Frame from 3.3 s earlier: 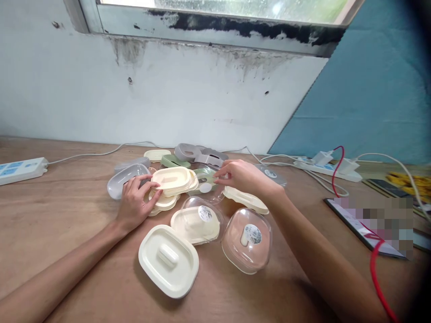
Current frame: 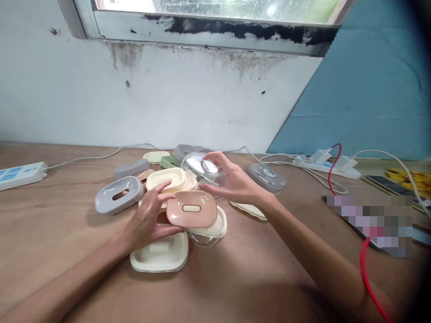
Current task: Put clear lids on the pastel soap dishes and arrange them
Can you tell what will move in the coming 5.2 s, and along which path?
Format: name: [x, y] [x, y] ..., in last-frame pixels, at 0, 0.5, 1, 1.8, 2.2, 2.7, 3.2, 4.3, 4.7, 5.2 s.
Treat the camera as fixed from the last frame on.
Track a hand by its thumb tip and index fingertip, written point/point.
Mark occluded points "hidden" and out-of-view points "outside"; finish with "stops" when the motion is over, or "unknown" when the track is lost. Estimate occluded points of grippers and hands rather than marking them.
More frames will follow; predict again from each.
cream soap dish base: [160, 253] [160, 253] [160, 253] [160, 253] [160, 253] [160, 253] [163, 249] [170, 221] [185, 240] [183, 237]
pink soap dish tray: [191, 209] [191, 211] [171, 181] [166, 178] [157, 173] stops
clear lid with sticker: [203, 168] [239, 187] stops
cream soap dish base: [192, 224] [191, 229] [178, 217] [176, 213] [177, 218] [179, 211] [198, 209] [212, 213] stops
cream soap dish base: [213, 223] [213, 223] [213, 223] [213, 223] [213, 223] [213, 223] [213, 223] [199, 184] stops
grey soap dish tray: [267, 178] [267, 178] [263, 179] [259, 181] [258, 173] [229, 154] hidden [234, 164] stops
clear lid with sticker: [268, 173] [264, 173] [262, 173] [236, 171] [235, 174] stops
cream soap dish base: hidden hidden hidden hidden [267, 186] [255, 182] stops
left hand: [180, 225]/[178, 198] [179, 231]/[188, 212] [168, 202]/[170, 184] [164, 202]/[168, 195] [178, 223]/[180, 194] [169, 208]/[163, 220] [168, 271]/[184, 213] [169, 237]/[173, 233] [185, 270]/[198, 237] [180, 255]/[186, 230]
right hand: [202, 188]/[202, 165] [238, 155]/[240, 155] [253, 171]/[260, 161] [244, 177]/[251, 172] [254, 177]/[261, 175] [229, 162]/[232, 166] [211, 214]/[199, 177] [209, 197]/[195, 181] [218, 191]/[225, 177] [229, 189]/[233, 177]

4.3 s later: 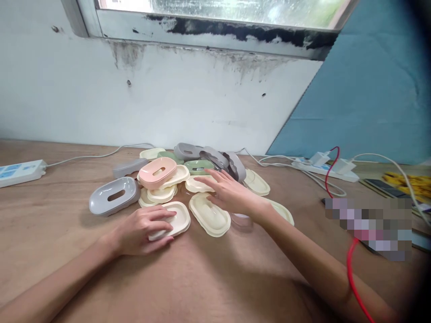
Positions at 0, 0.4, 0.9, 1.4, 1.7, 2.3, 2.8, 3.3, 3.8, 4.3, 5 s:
cream soap dish base: [169, 221] [184, 240] [182, 237] [183, 234] [183, 232] [182, 229] [182, 235] [190, 244] hidden hidden hidden
grey soap dish tray: [235, 166] [235, 166] [235, 166] [228, 160] [233, 156] [198, 172] [178, 212] [177, 224] [179, 228] stops
left hand: [168, 237]/[173, 233] [184, 270]/[197, 237] [179, 255]/[186, 230] [180, 254]/[188, 219] [180, 248]/[187, 218] [180, 244]/[174, 190] [158, 206]/[160, 196] [177, 246]/[181, 207] [177, 248]/[183, 207] [174, 248]/[182, 204] [172, 242]/[178, 206]
right hand: [209, 197]/[195, 181] [218, 192]/[225, 177] [229, 189]/[233, 178] [234, 175]/[229, 174] [238, 164]/[233, 158] [221, 184]/[213, 155] [211, 218]/[193, 213] [199, 256]/[189, 221] [190, 251]/[180, 217] [196, 250]/[179, 212] [192, 253]/[180, 212]

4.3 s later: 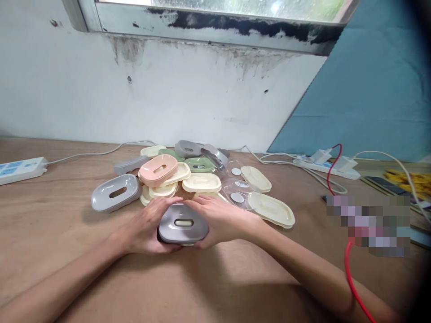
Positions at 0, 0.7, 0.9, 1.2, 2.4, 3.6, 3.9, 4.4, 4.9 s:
clear lid with sticker: [240, 186] [240, 186] [240, 186] [240, 186] [218, 207] [186, 226] stops
left hand: [176, 244]/[184, 201] [175, 238]/[180, 203] [156, 195]/[157, 189] [158, 195]/[156, 193] [176, 252]/[180, 193] [177, 250]/[185, 206] [179, 250]/[180, 204] [176, 253]/[181, 204] [175, 252]/[182, 203]
right hand: [198, 246]/[181, 208] [194, 249]/[182, 209] [193, 245]/[184, 210] [195, 255]/[184, 212] [225, 231]/[211, 183] [192, 258]/[185, 212] [193, 256]/[182, 209] [196, 251]/[181, 209] [196, 250]/[179, 206]

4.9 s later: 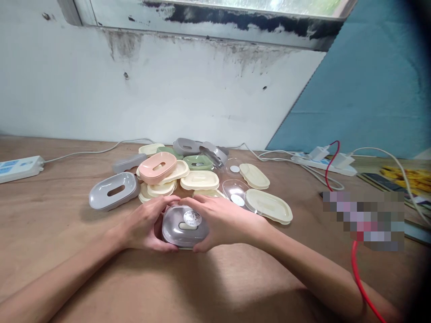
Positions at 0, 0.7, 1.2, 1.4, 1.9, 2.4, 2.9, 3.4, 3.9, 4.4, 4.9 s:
clear lid with sticker: [186, 223] [184, 224] [183, 223] [183, 223] [179, 223] [178, 223] [183, 222] [180, 210] [181, 215] [181, 214] [203, 198]
grey soap dish tray: [185, 227] [184, 227] [182, 227] [182, 226] [179, 227] [178, 227] [182, 226] [180, 214] [181, 219] [181, 217] [204, 202]
left hand: [174, 249]/[181, 200] [173, 247]/[179, 197] [174, 249]/[178, 195] [174, 246]/[178, 194] [174, 248]/[177, 193] [173, 247]/[176, 194] [172, 243]/[178, 196] [172, 228]/[176, 192] [170, 234]/[171, 190] [169, 236]/[169, 188] [169, 227]/[175, 192]
right hand: [194, 247]/[177, 204] [195, 250]/[171, 205] [190, 248]/[171, 203] [190, 246]/[171, 204] [180, 250]/[166, 207] [178, 249]/[174, 203] [204, 194]/[203, 178] [215, 203]/[209, 181] [185, 244]/[168, 206] [188, 240]/[166, 203] [211, 219]/[188, 185]

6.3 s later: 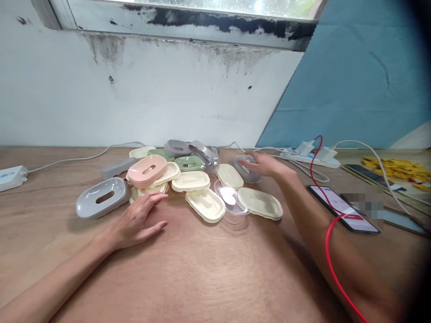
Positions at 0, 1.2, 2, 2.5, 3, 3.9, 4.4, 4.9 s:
cream soap dish base: [191, 181] [185, 186] [164, 218] [164, 221] [186, 220] hidden hidden hidden
grey soap dish tray: [103, 197] [103, 197] [107, 193] [126, 186] [163, 218] [169, 224] stops
left hand: [163, 221]/[168, 197] [159, 216]/[166, 205] [126, 195]/[120, 177] [140, 200]/[126, 180] [163, 233]/[165, 201] [163, 242]/[173, 204] [162, 246]/[172, 206] [166, 247]/[174, 204]
right hand: [239, 160]/[244, 154] [201, 195]/[196, 195] [181, 236]/[167, 227] [170, 233]/[165, 208] [178, 235]/[163, 203] [182, 242]/[169, 207] [183, 248]/[164, 207] [178, 246]/[169, 207]

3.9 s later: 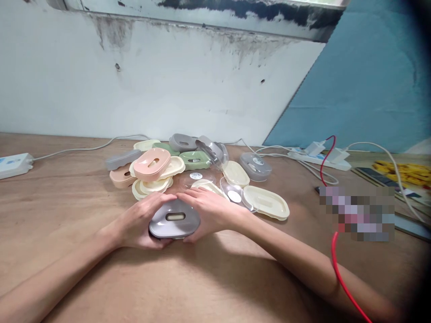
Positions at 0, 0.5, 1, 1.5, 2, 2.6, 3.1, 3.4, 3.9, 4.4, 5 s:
clear lid with sticker: [197, 179] [197, 179] [197, 179] [197, 179] [193, 187] [177, 211] stops
left hand: [168, 235]/[178, 199] [167, 240]/[178, 200] [170, 240]/[179, 198] [172, 234]/[177, 196] [167, 233]/[169, 189] [168, 237]/[165, 183] [169, 234]/[170, 188] stops
right hand: [187, 237]/[174, 201] [187, 242]/[169, 201] [182, 241]/[174, 201] [196, 193]/[194, 171] [189, 201]/[185, 174] [174, 238]/[163, 194] [179, 239]/[162, 196] [180, 244]/[161, 196] [184, 240]/[164, 198] [190, 236]/[166, 196] [207, 202]/[199, 183]

